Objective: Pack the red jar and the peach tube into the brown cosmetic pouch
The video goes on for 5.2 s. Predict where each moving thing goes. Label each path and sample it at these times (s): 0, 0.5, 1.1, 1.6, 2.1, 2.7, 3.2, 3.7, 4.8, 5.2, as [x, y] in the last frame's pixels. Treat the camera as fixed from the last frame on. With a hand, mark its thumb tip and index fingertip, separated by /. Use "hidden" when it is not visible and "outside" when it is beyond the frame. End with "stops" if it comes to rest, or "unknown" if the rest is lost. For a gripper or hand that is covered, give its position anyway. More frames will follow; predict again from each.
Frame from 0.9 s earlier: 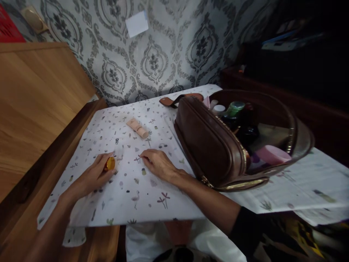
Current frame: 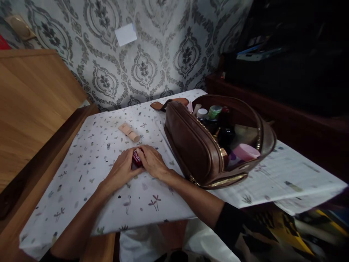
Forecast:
red jar with gold lid: [137, 158] [136, 159] [129, 160] [128, 157] [127, 156] [128, 155] [135, 148] [208, 122] [204, 134] [213, 132]
left hand: [141, 165]/[139, 149] [139, 164]/[136, 147] [133, 162]/[127, 150] [127, 159]/[123, 148] [124, 155]/[124, 150] [125, 155]/[127, 150] unknown
right hand: [137, 148]/[136, 150] [138, 140]/[137, 156] [135, 147]/[133, 156] [131, 156]/[132, 148] [132, 159]/[130, 149] [131, 161]/[134, 148] [134, 158]/[137, 136] [231, 136]/[234, 94] [224, 136]/[221, 142] [229, 129]/[229, 135]

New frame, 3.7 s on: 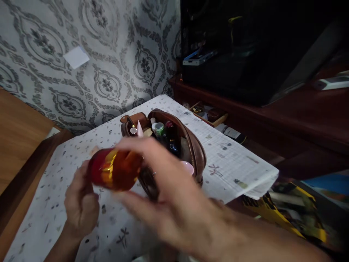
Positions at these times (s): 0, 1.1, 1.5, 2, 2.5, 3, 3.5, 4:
red jar with gold lid: [113, 170] [157, 151] [156, 153] [155, 150] [155, 150] [157, 152] stops
left hand: [82, 199]/[92, 171] [155, 198]/[156, 170] [149, 195]/[152, 168] [148, 195]/[150, 167] [136, 137]/[144, 127] [142, 125]/[147, 120] [130, 124]/[138, 118] [101, 150]/[101, 143]
right hand: [110, 198]/[102, 157] [168, 153]/[168, 159] [160, 154]/[163, 158] [159, 166]/[159, 168] [157, 171]/[160, 169] [164, 175]/[163, 171] [162, 173]/[160, 169] [106, 240]/[107, 246]

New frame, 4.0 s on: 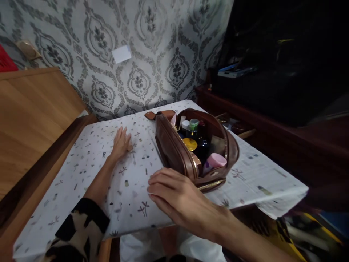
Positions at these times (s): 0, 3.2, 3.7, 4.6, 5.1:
peach cosmetic tube: hidden [119, 159] [119, 157] [116, 152] [116, 158]
left hand: [129, 134]/[127, 130] [126, 164]/[129, 152] [123, 160]/[125, 156] [118, 159]/[119, 155] [119, 159]/[121, 156]
right hand: [150, 194]/[148, 201] [126, 152]/[131, 150] [129, 147]/[135, 149] [127, 149]/[135, 147] [124, 149]/[130, 152]

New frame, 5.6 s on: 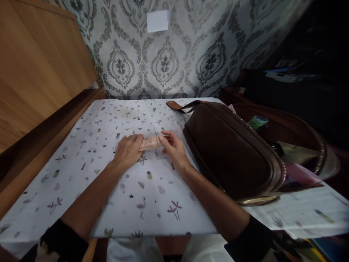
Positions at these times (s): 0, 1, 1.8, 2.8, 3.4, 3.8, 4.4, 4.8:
right hand: [158, 136]/[159, 133] [156, 137]/[158, 135] [166, 130]/[161, 143] [157, 136]/[159, 134] [162, 132]/[162, 147] [155, 137]/[158, 142] [155, 137]/[163, 146] [155, 136]/[165, 145]

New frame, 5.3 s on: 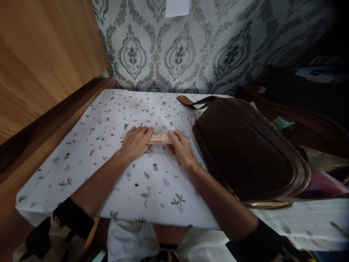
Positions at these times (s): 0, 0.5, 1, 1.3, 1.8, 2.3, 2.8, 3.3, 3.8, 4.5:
peach cosmetic tube: [153, 138] [152, 138] [155, 131] [158, 129] [181, 140] hidden outside [298, 129] [290, 134] [305, 136]
left hand: [149, 138]/[150, 135] [150, 138]/[152, 135] [143, 134]/[142, 129] [142, 131]/[140, 131] [157, 129]/[159, 124] outside/[342, 134] [310, 107]/[274, 120] [283, 105]/[254, 118] [279, 103]/[255, 116] [278, 96]/[263, 100]
right hand: [166, 129]/[171, 140] [164, 130]/[167, 137] [171, 129]/[170, 125] [173, 131]/[169, 122] [218, 165]/[223, 140] unknown

